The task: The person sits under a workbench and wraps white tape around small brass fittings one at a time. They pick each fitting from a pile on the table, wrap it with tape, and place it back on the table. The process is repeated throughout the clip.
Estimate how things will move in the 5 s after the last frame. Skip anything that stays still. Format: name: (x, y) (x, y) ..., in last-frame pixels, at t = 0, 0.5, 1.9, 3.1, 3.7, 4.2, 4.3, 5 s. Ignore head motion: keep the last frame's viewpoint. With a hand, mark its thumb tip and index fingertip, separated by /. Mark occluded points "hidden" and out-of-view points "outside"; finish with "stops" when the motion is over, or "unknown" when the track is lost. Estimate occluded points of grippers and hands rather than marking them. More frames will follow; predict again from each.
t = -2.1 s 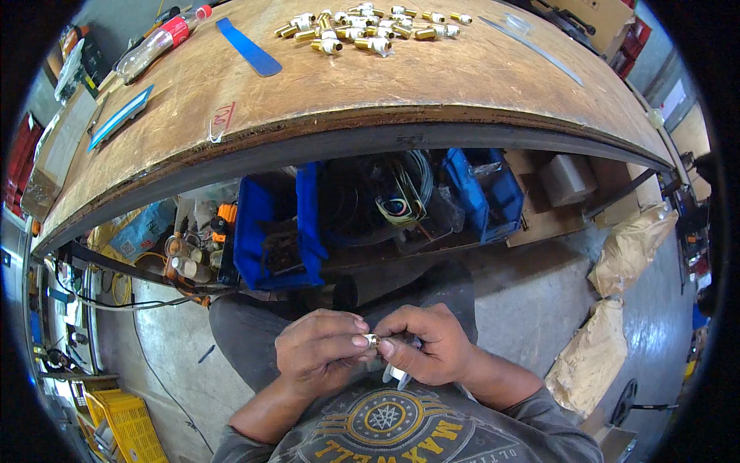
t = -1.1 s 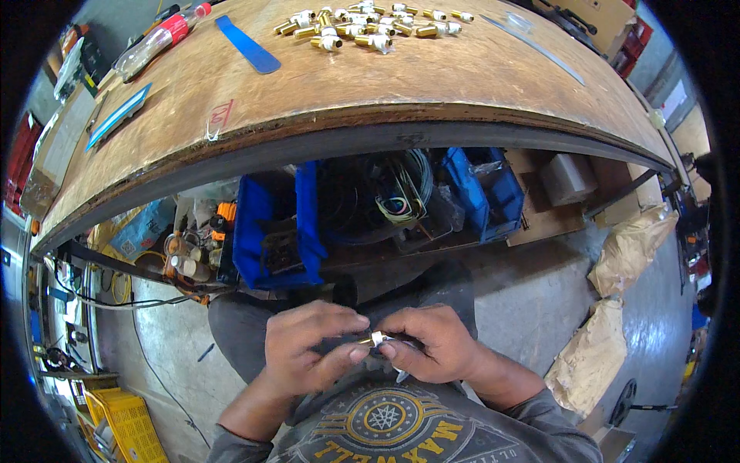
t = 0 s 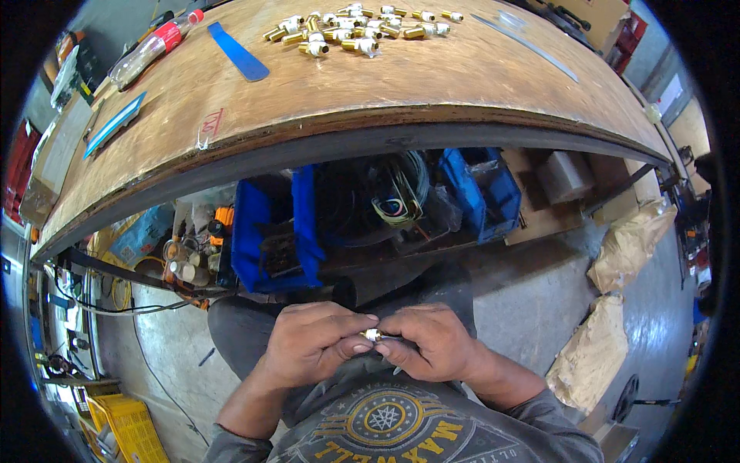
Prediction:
white thread seal tape roll: (397, 366) (401, 348) (391, 367) (396, 379) (399, 371) (402, 377) (401, 376) (392, 370)
brass fitting with white tape: (370, 335) (363, 322) (348, 316) (360, 333) (372, 340) (374, 353) (373, 355) (366, 332)
left hand: (372, 347)/(372, 318) (367, 331)/(363, 309) (358, 325)/(346, 304) (368, 348)/(355, 325) (374, 358)/(366, 332) (357, 351)/(372, 366) (355, 354)/(373, 365) (366, 342)/(365, 332)
right hand: (377, 350)/(376, 333) (378, 341)/(370, 318) (370, 330)/(367, 314) (373, 349)/(373, 344) (375, 344)/(379, 341) (378, 366)/(378, 350) (379, 365)/(377, 351) (377, 348)/(381, 344)

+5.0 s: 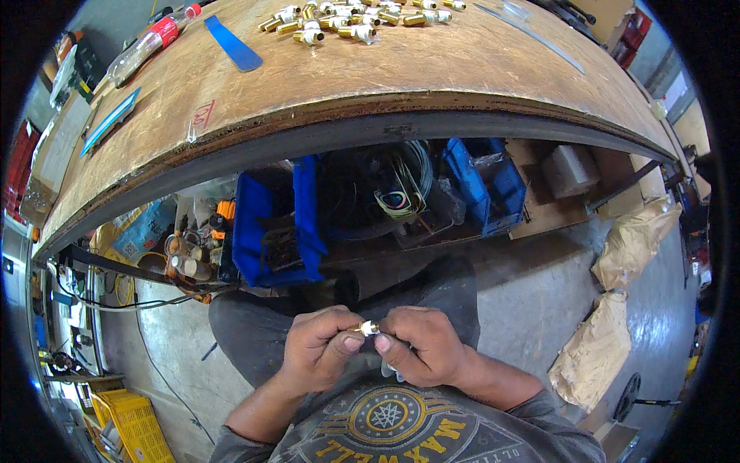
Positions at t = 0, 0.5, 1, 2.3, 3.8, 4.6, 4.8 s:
white thread seal tape roll: (392, 368) (398, 362) (401, 359) (396, 338) (398, 334) (402, 317) (402, 309)
brass fitting with white tape: (365, 329) (367, 322) (382, 323) (366, 314) (345, 293) (363, 301) (371, 306)
left hand: (365, 339)/(364, 329) (373, 330)/(365, 311) (374, 335)/(374, 313) (362, 321)/(352, 315) (323, 285)/(338, 302) (369, 313)/(348, 305) (377, 314)/(359, 310)
right hand: (377, 346)/(380, 341) (377, 338)/(382, 336) (381, 333)/(386, 333) (371, 351)/(369, 316) (377, 353)/(363, 305) (378, 328)/(370, 300) (378, 316)/(369, 300)

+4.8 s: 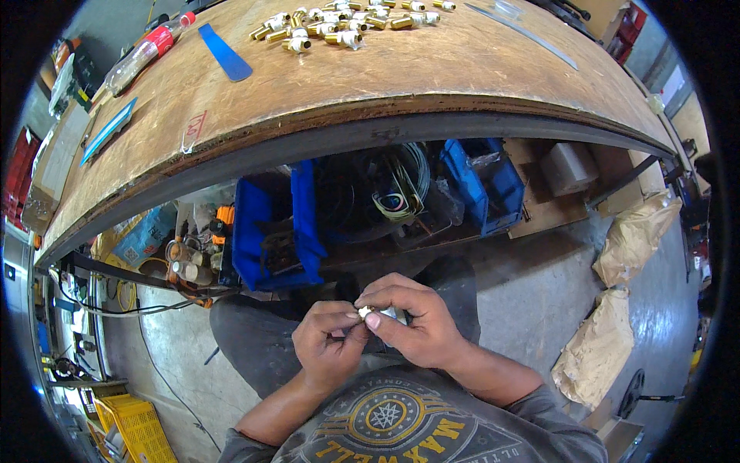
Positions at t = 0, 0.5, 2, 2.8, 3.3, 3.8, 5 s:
white thread seal tape roll: (393, 315) (364, 311) hidden hidden hidden hidden hidden
brass fitting with white tape: (363, 313) hidden hidden hidden hidden (350, 297) (394, 42)
brass fitting with white tape: (342, 39) (342, 39) (342, 39) (342, 39) (342, 39) (342, 39) (331, 54)
left hand: (370, 320)/(351, 316) (338, 330)/(339, 327) (353, 292)/(352, 276) (362, 311)/(368, 300) (361, 303)/(356, 303) (352, 297)/(349, 287) (328, 57)/(335, 35)
right hand: (370, 323)/(361, 306) (352, 342)/(338, 317) (356, 303)/(358, 302) (367, 316)/(369, 313) (368, 306)/(374, 306) (370, 316)/(371, 311) (380, 301)/(382, 296)

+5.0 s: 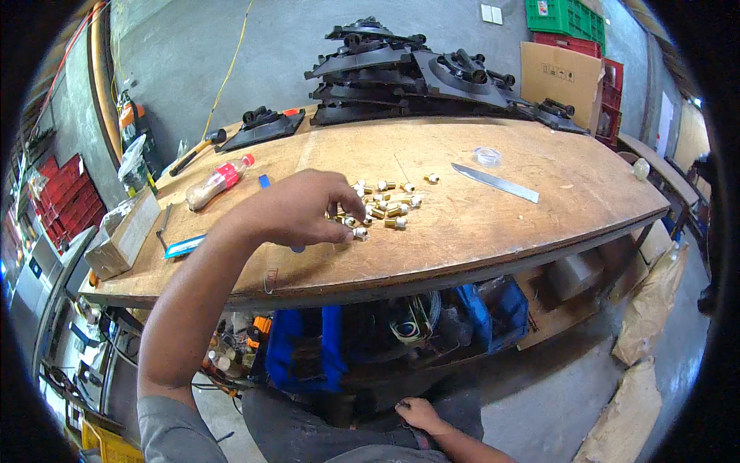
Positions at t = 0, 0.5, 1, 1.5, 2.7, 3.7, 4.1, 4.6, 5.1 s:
white thread seal tape roll: hidden hidden (458, 288) (410, 208) hidden (412, 226) (409, 232) (407, 232) (413, 223)
brass fitting with white tape: (357, 233) (365, 218) (361, 222) (364, 226) (366, 230) (368, 221) (371, 217) (374, 225) (376, 230)
left hand: (355, 234)/(361, 215) (357, 214)/(356, 210) (354, 221)/(342, 231) (360, 229)/(353, 233) (365, 236)/(357, 231) (364, 222)/(361, 219) (366, 209)/(363, 209) (355, 211)/(350, 201) (306, 363)/(307, 346)
right hand: (395, 407)/(399, 404) (396, 406)/(401, 404) (424, 295)/(425, 260) (387, 235)/(387, 220) (385, 226)/(384, 215) (381, 224)/(384, 211) (386, 235)/(385, 214) (386, 234)/(389, 217) (397, 235)/(393, 205)

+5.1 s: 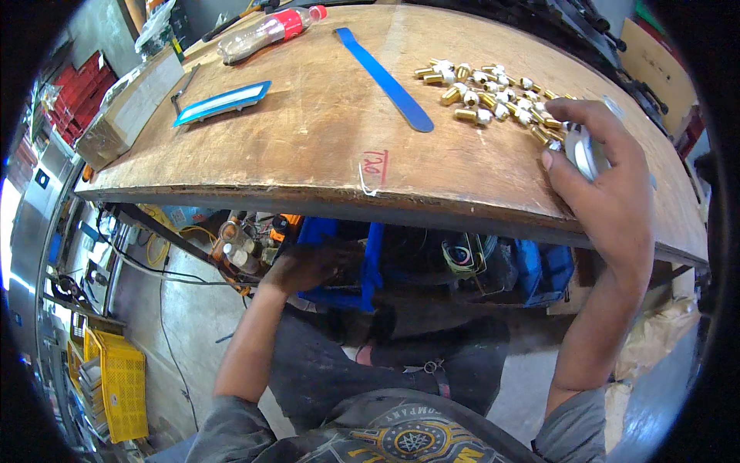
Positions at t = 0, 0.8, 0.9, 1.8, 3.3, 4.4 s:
white thread seal tape roll: (584, 152) (613, 167) (624, 166) (442, 368) (442, 402) (442, 385)
bare brass fitting: hidden hidden hidden (406, 354) (427, 373) (418, 379)
left hand: (348, 278)/(351, 256) (365, 255)/(368, 240) (364, 253)/(366, 238) (399, 363)/(408, 332) (422, 361)/(438, 366) (410, 367)/(421, 373)
right hand: (559, 157)/(560, 115) (615, 133)/(608, 113) (617, 133)/(614, 111) (424, 385)/(435, 354) (428, 419)/(437, 410) (431, 401)/(433, 344)

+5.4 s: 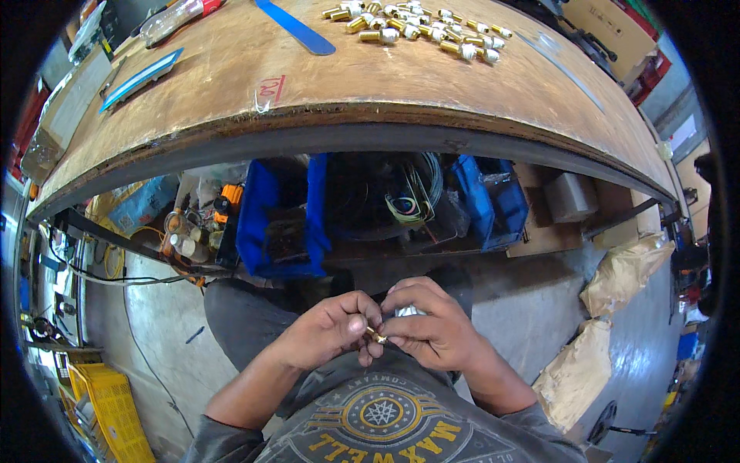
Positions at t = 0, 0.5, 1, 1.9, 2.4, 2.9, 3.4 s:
bare brass fitting: (377, 336) (378, 329) (381, 332) (379, 335) (377, 335) (364, 316) (380, 329)
left hand: (365, 324)/(373, 324) (383, 341)/(384, 326) (381, 344)/(387, 326) (379, 345)/(377, 326) (373, 343)/(372, 324) (360, 324)/(358, 300) (376, 333)/(371, 321)
right hand: (390, 340)/(383, 328) (394, 340)/(393, 328) (397, 341)/(393, 326) (397, 341)/(395, 321) (388, 344)/(387, 323) (396, 326)/(392, 317) (400, 333)/(402, 293)

